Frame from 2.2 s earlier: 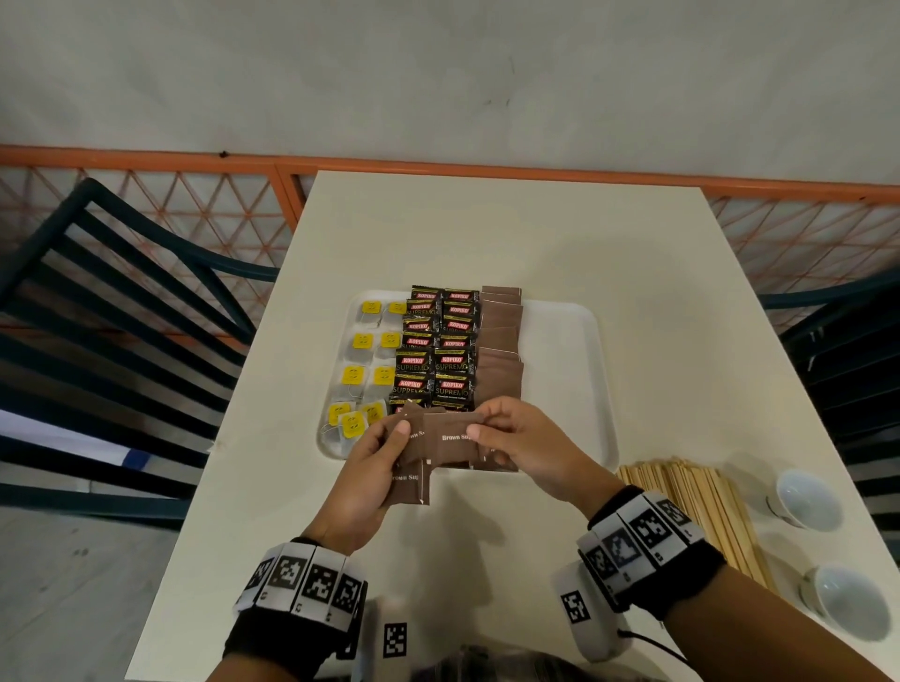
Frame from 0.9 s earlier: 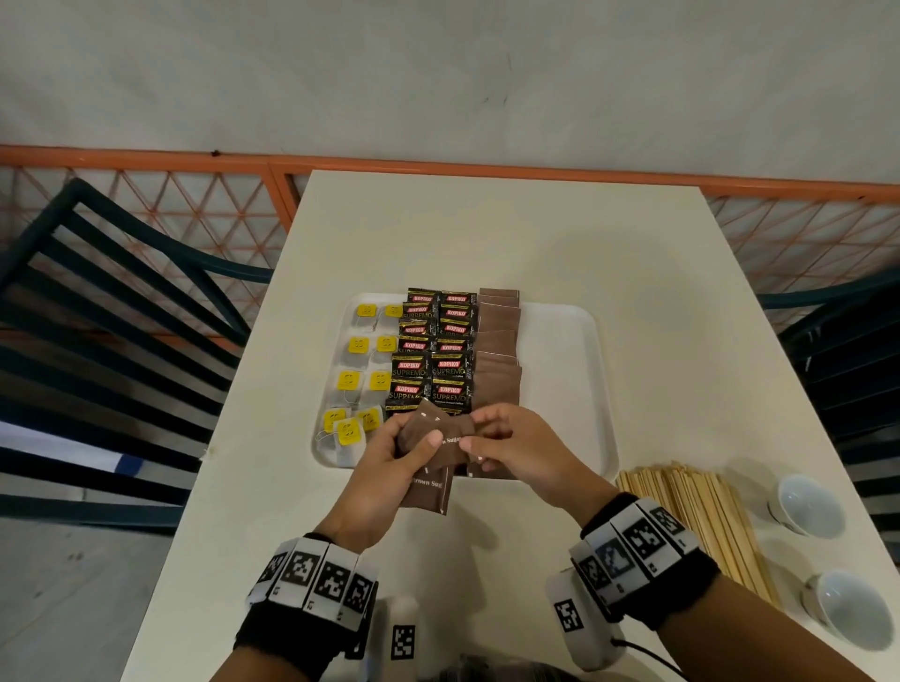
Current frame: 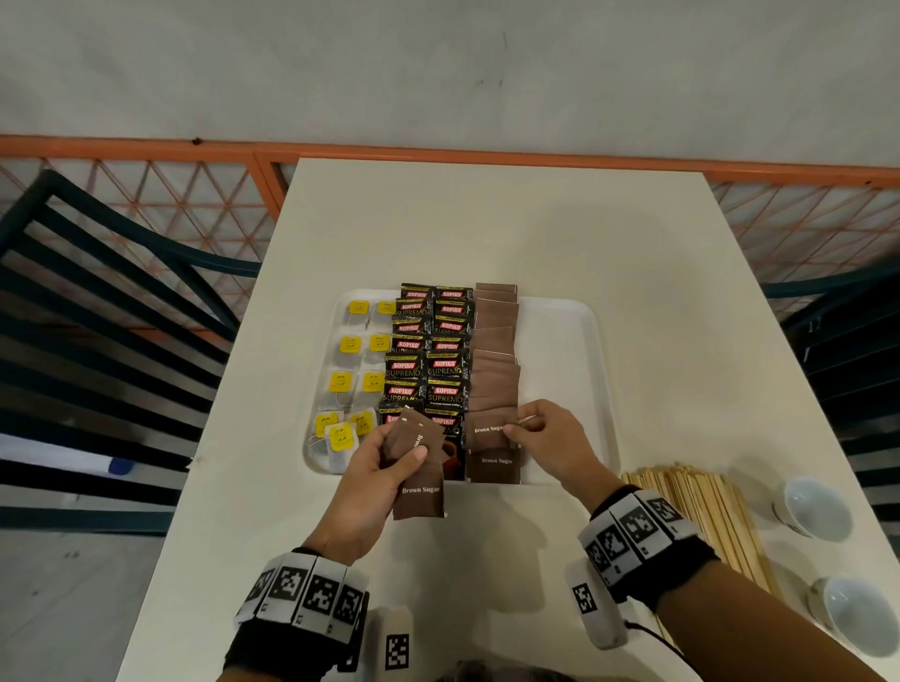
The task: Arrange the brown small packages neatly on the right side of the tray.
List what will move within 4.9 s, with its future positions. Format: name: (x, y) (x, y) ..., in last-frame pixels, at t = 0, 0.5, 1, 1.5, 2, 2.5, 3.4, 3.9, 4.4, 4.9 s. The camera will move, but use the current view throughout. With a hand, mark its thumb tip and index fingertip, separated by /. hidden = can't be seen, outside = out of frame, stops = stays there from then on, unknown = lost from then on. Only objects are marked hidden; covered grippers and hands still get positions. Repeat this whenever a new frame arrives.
brown sugar packet: hidden hidden (479, 415) (493, 401) hidden hidden (493, 405) stops
brown sugar packet: hidden hidden hidden hidden hidden (461, 425) (497, 370) stops
brown sugar packet: (416, 460) (418, 446) (380, 429) (380, 429) (415, 423) (435, 434) (406, 411) (416, 406) (440, 425) (425, 406)
left hand: (423, 448)/(416, 419) (419, 429)/(411, 411) (384, 425)/(370, 401) (386, 422)/(377, 401) (425, 419)/(416, 399) (436, 411)/(439, 399) (402, 399)/(406, 388) (413, 402)/(415, 383) (426, 383)/(444, 386) (425, 382)/(416, 371)
right hand: (506, 425)/(514, 417) (441, 447)/(449, 457) (490, 423)/(495, 426) (503, 403)/(510, 400) (467, 393)/(472, 389) (466, 403)/(450, 385) (514, 369)/(513, 366) (508, 361)/(524, 343) (455, 375)/(451, 365) (461, 378)/(462, 371)

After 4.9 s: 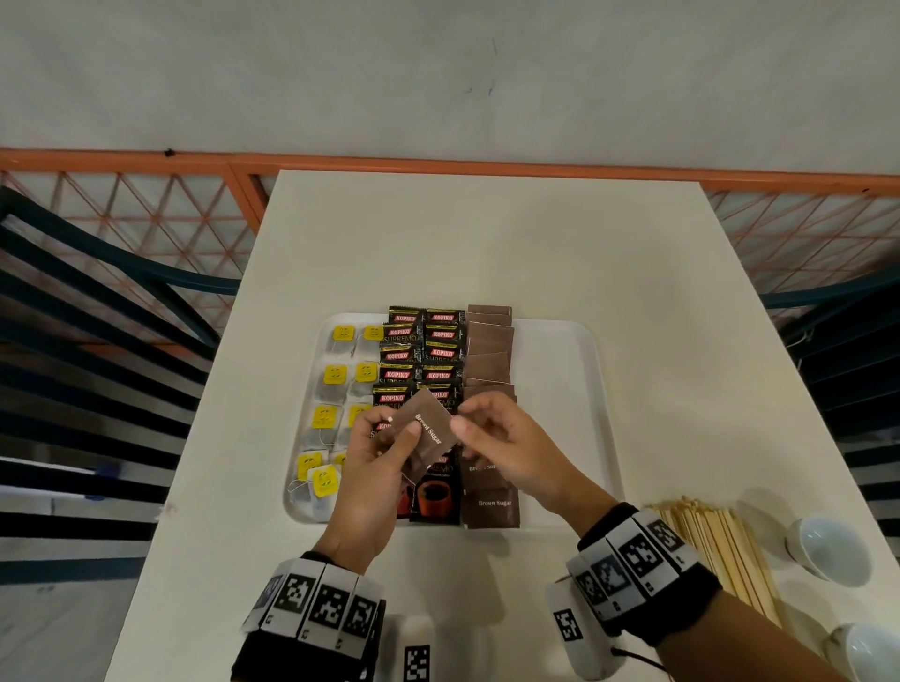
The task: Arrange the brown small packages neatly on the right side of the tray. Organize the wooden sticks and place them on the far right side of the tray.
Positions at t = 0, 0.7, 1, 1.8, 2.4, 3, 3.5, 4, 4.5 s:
brown sugar packet: (426, 427) (487, 374) stops
brown sugar packet: (415, 450) (423, 434) (428, 433) (463, 361) (483, 348) stops
bundle of wooden sticks: (716, 555) (716, 555) (716, 555) (716, 555) (716, 555) (716, 555) (698, 574) (694, 552) (687, 534)
left hand: (414, 424)/(404, 412) (417, 422)/(416, 395) (421, 418)/(419, 415) (411, 410)/(410, 398) (23, 658)/(63, 670) (584, 597)/(589, 588) (684, 590)/(665, 562) (689, 571)/(669, 543) (711, 566)/(724, 576)
right hand: (453, 421)/(455, 410) (502, 367)/(498, 362) (499, 362)/(509, 352) (480, 362)/(473, 361) (506, 341)/(518, 333) (703, 615)/(712, 581) (655, 604)/(745, 562) (658, 585)/(746, 552) (712, 560)/(715, 551)

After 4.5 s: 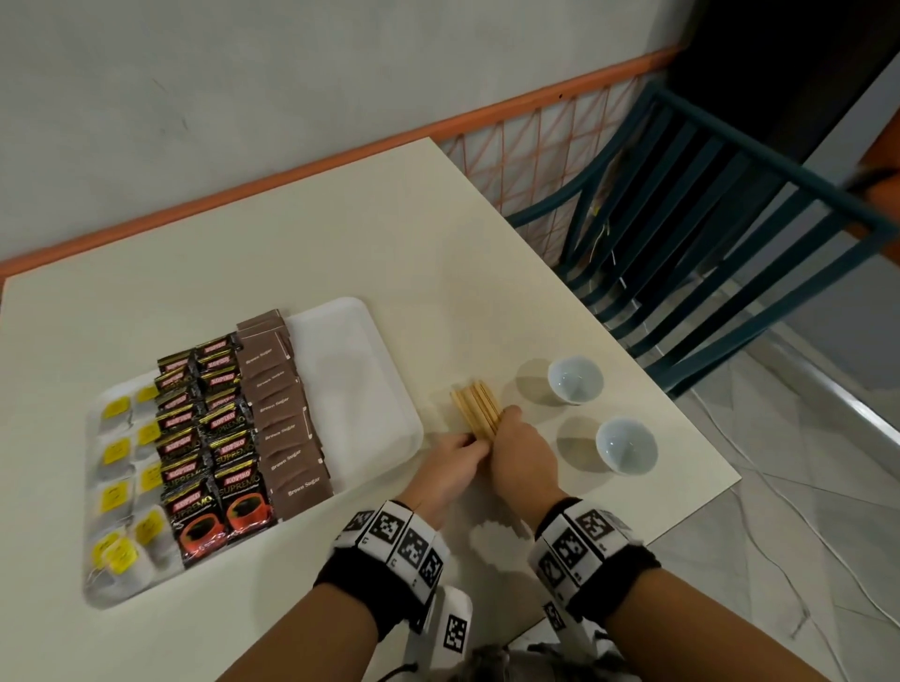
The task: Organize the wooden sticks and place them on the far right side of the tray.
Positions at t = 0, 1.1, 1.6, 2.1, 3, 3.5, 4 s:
bundle of wooden sticks: (485, 425) (490, 418) (508, 382) hidden hidden hidden hidden
left hand: (488, 439)/(506, 442) (507, 417)/(503, 410) (540, 377)/(513, 288) (530, 403)/(539, 387) (547, 387)/(538, 369) (523, 380)/(532, 340) (542, 393)/(524, 380)
right hand: (498, 435)/(501, 427) (479, 440)/(497, 426) (476, 392)/(487, 386) (483, 409)/(484, 404) (470, 393)/(463, 391) (459, 413)/(464, 408) (452, 420)/(448, 409)

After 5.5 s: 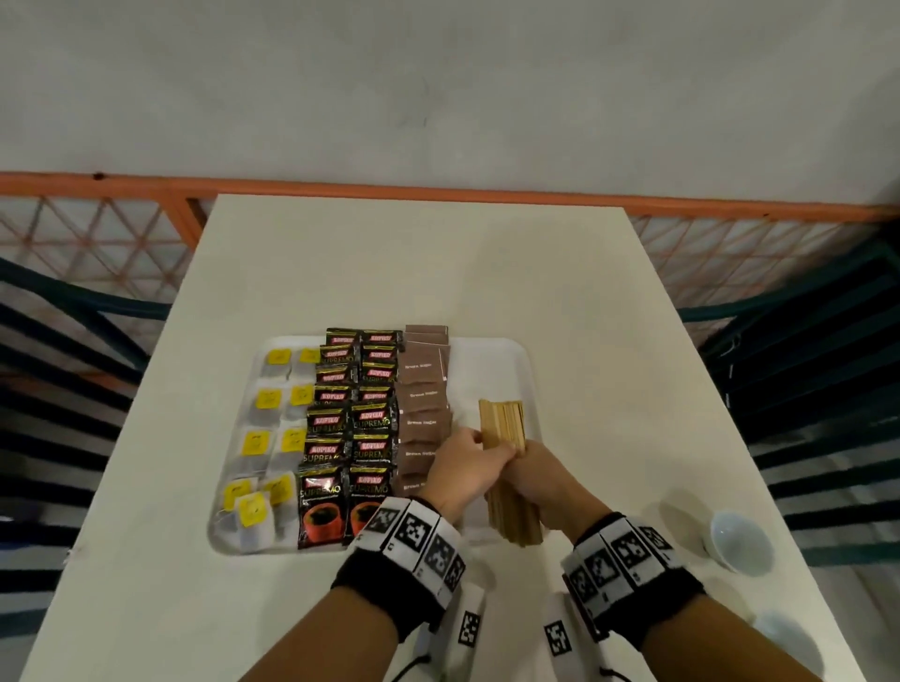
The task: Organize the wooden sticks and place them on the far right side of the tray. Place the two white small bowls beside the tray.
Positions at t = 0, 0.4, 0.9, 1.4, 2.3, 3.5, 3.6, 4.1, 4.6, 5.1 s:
brown sugar packet: hidden hidden hidden hidden hidden (424, 522) (423, 515) (413, 437) (400, 377) (390, 356)
brown sugar packet: (415, 488) (415, 488) (415, 488) (415, 488) (415, 488) (421, 485) (421, 479) (411, 409) (398, 354) (388, 333)
brown sugar packet: (416, 458) (416, 458) (416, 458) (416, 458) (416, 458) (423, 453) (422, 447) (408, 382) (397, 331) (388, 313)
brown sugar packet: (423, 426) (423, 426) (423, 426) (423, 426) (423, 426) (423, 423) (422, 418) (409, 358) (398, 310) (389, 294)
brown sugar packet: (422, 397) (422, 397) (422, 397) (422, 397) (422, 397) (421, 396) (419, 390) (404, 334) (394, 288) (387, 274)
brown sugar packet: (420, 366) (420, 366) (420, 366) (420, 366) (420, 366) (420, 366) (418, 360) (402, 309) (392, 267) (386, 253)
bundle of wooden sticks: (509, 465) (498, 435) (492, 432) (489, 429) (493, 439) (497, 433) (494, 428) (475, 364) (461, 318) (450, 302)
white tray with packets: (382, 439) (382, 439) (382, 439) (382, 439) (382, 439) (395, 437) (395, 432) (385, 372) (374, 322) (366, 305)
left hand: (515, 438)/(490, 432) (500, 409)/(492, 417) (492, 423)/(487, 422) (495, 427)/(485, 406) (515, 519)/(494, 462) (207, 541)/(212, 526) (209, 540)/(217, 523) (219, 466)/(226, 452) (227, 396)/(234, 382) (229, 366)/(238, 354)
right hand: (489, 462)/(479, 464) (493, 423)/(500, 431) (491, 431)/(514, 430) (501, 431)/(523, 411) (486, 383)/(480, 361) (549, 517)/(540, 498) (547, 507)/(537, 487) (522, 426)/(518, 414) (503, 371)/(503, 360) (492, 352)/(492, 344)

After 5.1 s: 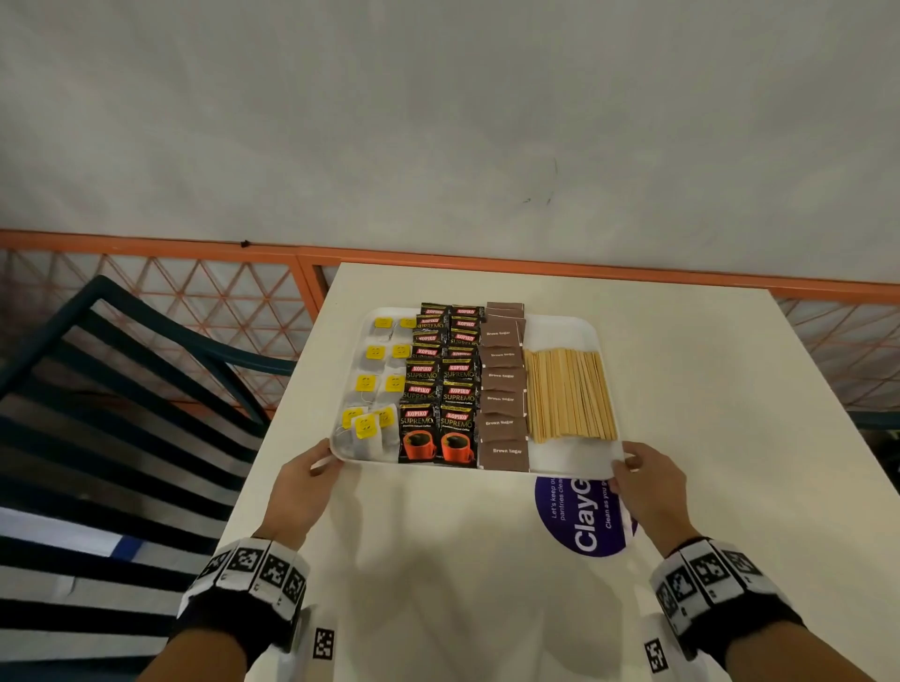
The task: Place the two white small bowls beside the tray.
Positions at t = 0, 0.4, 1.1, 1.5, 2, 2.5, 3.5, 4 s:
small white bowl: outside outside outside outside (848, 655) (682, 461) (648, 415) (648, 413)
small white bowl: outside outside outside outside outside (737, 390) (634, 353) (636, 352)
left hand: (343, 451)/(353, 437) (382, 515)/(385, 481) outside outside outside (721, 483)/(697, 424) (678, 431)/(643, 386) (680, 424)/(644, 379)
right hand: (622, 463)/(619, 449) (626, 527)/(626, 509) outside outside outside (720, 419)/(730, 366) (626, 374)/(635, 326) (629, 376)/(640, 330)

